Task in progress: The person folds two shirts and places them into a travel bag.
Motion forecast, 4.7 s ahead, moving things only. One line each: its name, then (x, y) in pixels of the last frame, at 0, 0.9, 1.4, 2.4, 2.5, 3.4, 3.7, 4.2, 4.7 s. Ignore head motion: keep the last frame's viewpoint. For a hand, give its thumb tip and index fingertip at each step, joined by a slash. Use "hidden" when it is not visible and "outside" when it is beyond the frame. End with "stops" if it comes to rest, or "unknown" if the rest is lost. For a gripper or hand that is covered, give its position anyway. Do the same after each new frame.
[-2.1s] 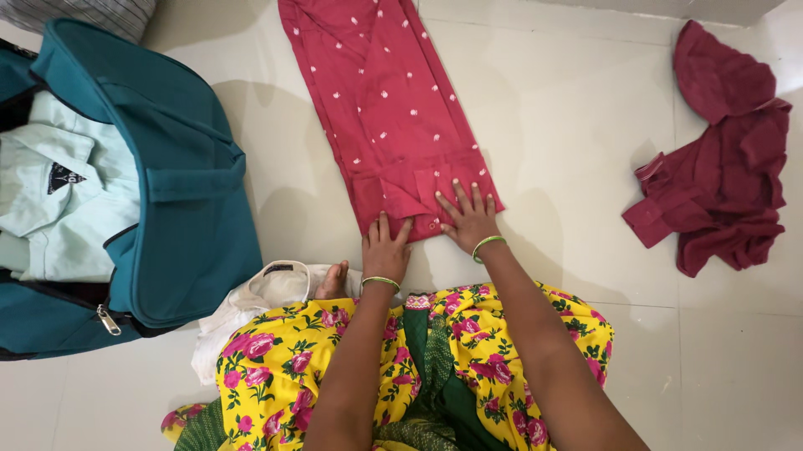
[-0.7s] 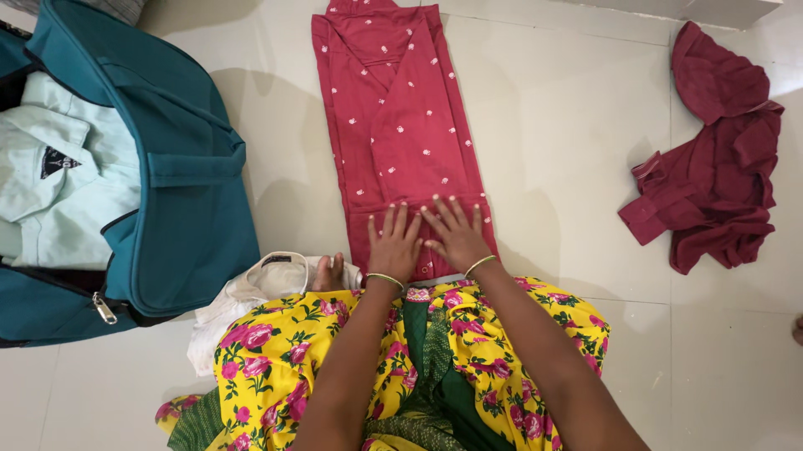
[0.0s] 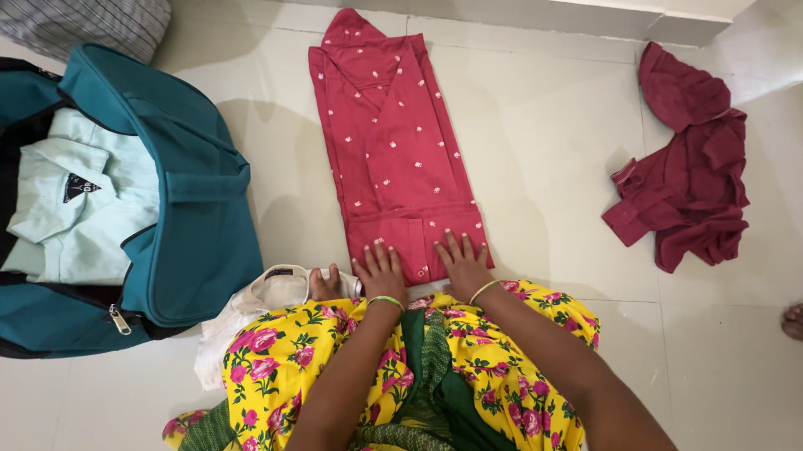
red shirt with white print: (397, 157) (408, 195) (409, 194) (410, 195) (409, 194) (413, 186) (417, 209) (419, 218) (422, 212)
left hand: (408, 286)/(389, 246) (381, 256)/(380, 243) (365, 244)/(342, 231) (402, 258)/(395, 222) (384, 251)/(374, 219) (385, 269)/(382, 249) (368, 270)/(370, 254) (365, 231)/(339, 216) (361, 215)/(330, 190)
right hand: (439, 287)/(435, 240) (474, 260)/(463, 248) (476, 243)/(487, 226) (439, 257)/(443, 220) (442, 256)/(448, 220) (458, 269)/(435, 239) (480, 273)/(472, 263) (480, 234)/(485, 223) (485, 228)/(499, 205)

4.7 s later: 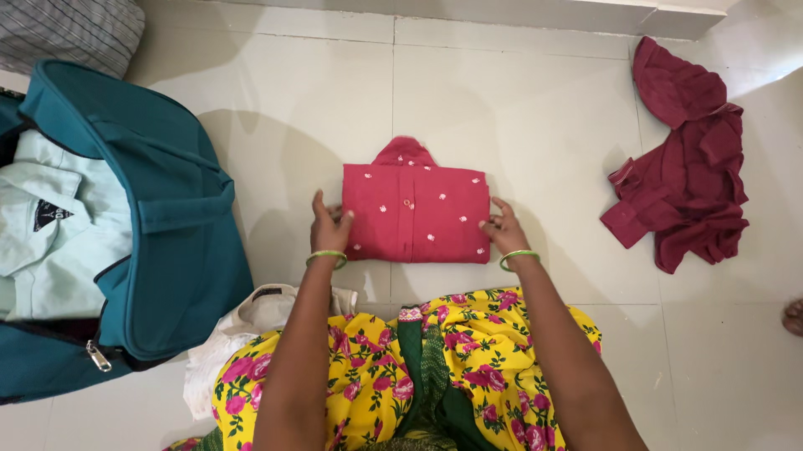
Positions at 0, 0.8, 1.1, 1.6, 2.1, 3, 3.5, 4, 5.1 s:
red shirt with white print: (415, 209) (414, 214) (413, 215) (415, 218) (414, 215) (413, 213) (416, 211) (406, 183) (416, 236)
left hand: (351, 215)/(318, 190) (347, 227)/(330, 212) (399, 220)/(386, 187) (368, 227)/(347, 199) (419, 272)/(403, 232) (354, 264)/(330, 239) (359, 246)/(322, 234) (383, 272)/(360, 248) (402, 277)/(397, 241)
right hand: (480, 224)/(494, 199) (480, 231)/(488, 207) (447, 216)/(455, 187) (455, 225)/(478, 197) (411, 265)/(416, 225) (394, 282)/(388, 227) (408, 255)/(391, 224) (454, 206)/(431, 189) (446, 251)/(463, 219)

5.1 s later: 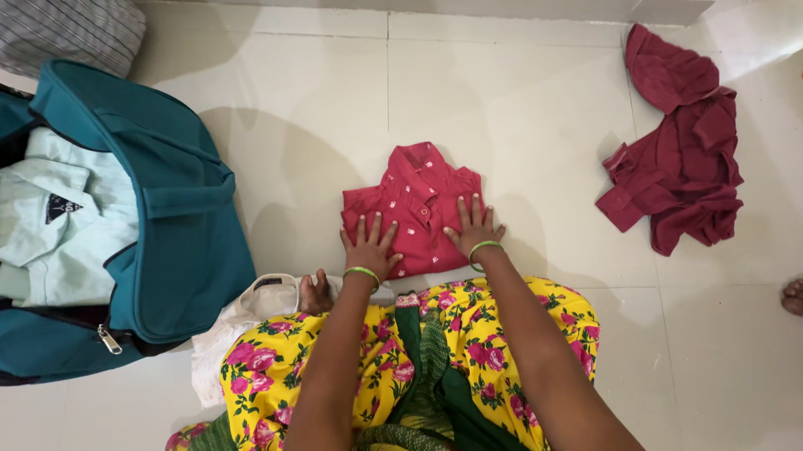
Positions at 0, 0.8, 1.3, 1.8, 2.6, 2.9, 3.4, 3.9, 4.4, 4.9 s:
red shirt with white print: (414, 217) (417, 234) (419, 238) (417, 239) (417, 245) stops
left hand: (402, 257)/(395, 221) (426, 235)/(417, 217) (420, 209)/(402, 210) (390, 201)/(386, 202) (392, 207)/(384, 218) (372, 213)/(371, 197) (366, 215)/(363, 203) (361, 210)/(364, 206) (373, 197)/(361, 193) (379, 213)/(374, 211)
right hand: (444, 230)/(460, 198) (436, 226)/(434, 217) (430, 203)/(433, 194) (465, 206)/(475, 191) (467, 200)/(462, 195) (472, 197)/(470, 186) (476, 204)/(479, 191) (482, 217)/(483, 199) (488, 196)/(495, 195) (470, 214)/(471, 206)

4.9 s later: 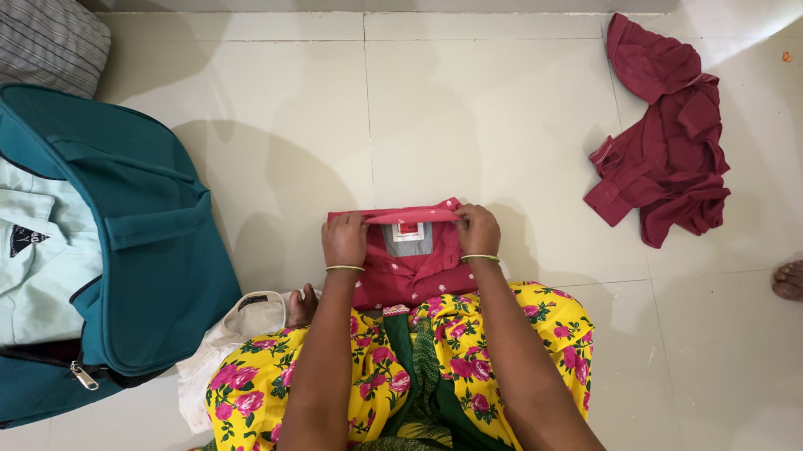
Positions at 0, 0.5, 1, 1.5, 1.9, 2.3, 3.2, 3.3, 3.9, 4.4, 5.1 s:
left hand: (365, 224)/(360, 223) (367, 217)/(354, 206) (384, 270)/(380, 264) (390, 248)/(388, 250) (404, 247)/(397, 245) (405, 248)/(401, 247) (407, 252)/(405, 249) (407, 252)/(405, 249) (409, 259)/(405, 251) stops
right hand: (458, 221)/(459, 213) (457, 219)/(463, 203) (450, 254)/(459, 250) (439, 252)/(443, 250) (419, 260)/(423, 255) (414, 265)/(419, 258) (413, 261)/(414, 252) stops

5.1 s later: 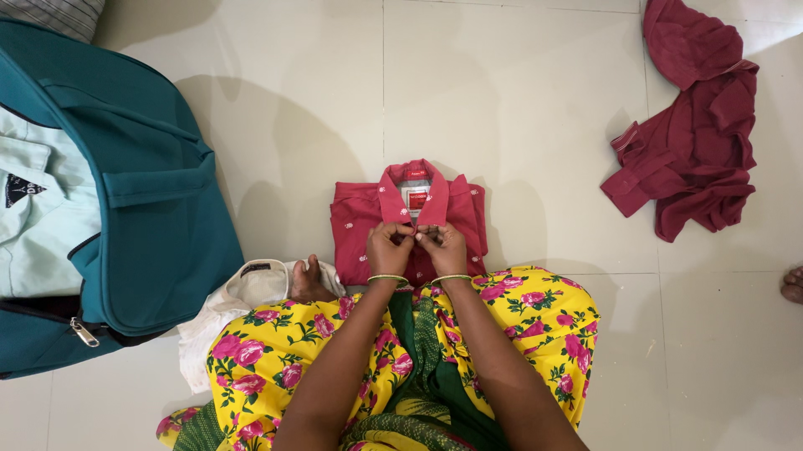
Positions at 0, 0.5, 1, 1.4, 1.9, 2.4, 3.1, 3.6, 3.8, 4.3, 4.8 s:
left hand: (412, 237)/(409, 231) (409, 227)/(405, 226) (350, 204)/(324, 200) (341, 199)/(338, 203) (361, 189)/(343, 186) (354, 186)/(350, 192) (412, 231)/(403, 206) (377, 222)/(352, 193) (421, 267)/(396, 225) (357, 225)/(313, 210) (374, 229)/(363, 222)
right hand: (419, 236)/(422, 227) (421, 234)/(431, 228) (472, 198)/(482, 197) (484, 197)/(490, 192) (487, 186)/(489, 195) (498, 187)/(503, 193) (438, 246)/(461, 211) (437, 252)/(478, 205) (422, 275)/(449, 218) (451, 241)/(494, 211) (458, 243)/(466, 230)

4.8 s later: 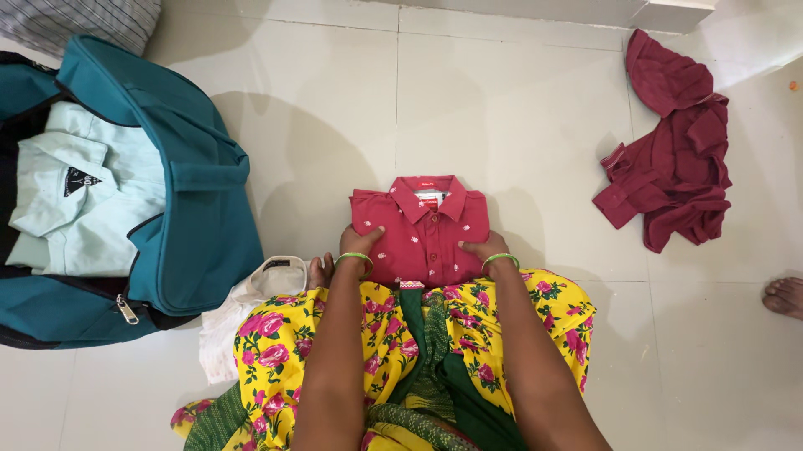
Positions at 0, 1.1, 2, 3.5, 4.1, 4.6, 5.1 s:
red shirt with white print: (420, 234) (177, 158) (31, 191) (110, 200) (106, 200) (108, 189) (131, 184)
teal travel bag: (120, 198) (120, 198) (120, 206) (130, 215) (127, 221) (148, 217) (148, 217)
left hand: (382, 228)/(371, 222) (163, 248)/(91, 219) (130, 206)/(115, 175) (167, 176)/(120, 134) (131, 154)/(84, 139) (183, 230)/(122, 189) (366, 292)/(356, 264)
right hand: (460, 244)/(467, 233) (335, 129)/(317, 76) (211, 200)/(181, 198) (226, 140)/(185, 119) (229, 152)/(177, 137) (469, 223)/(464, 178) (573, 221)/(606, 203)

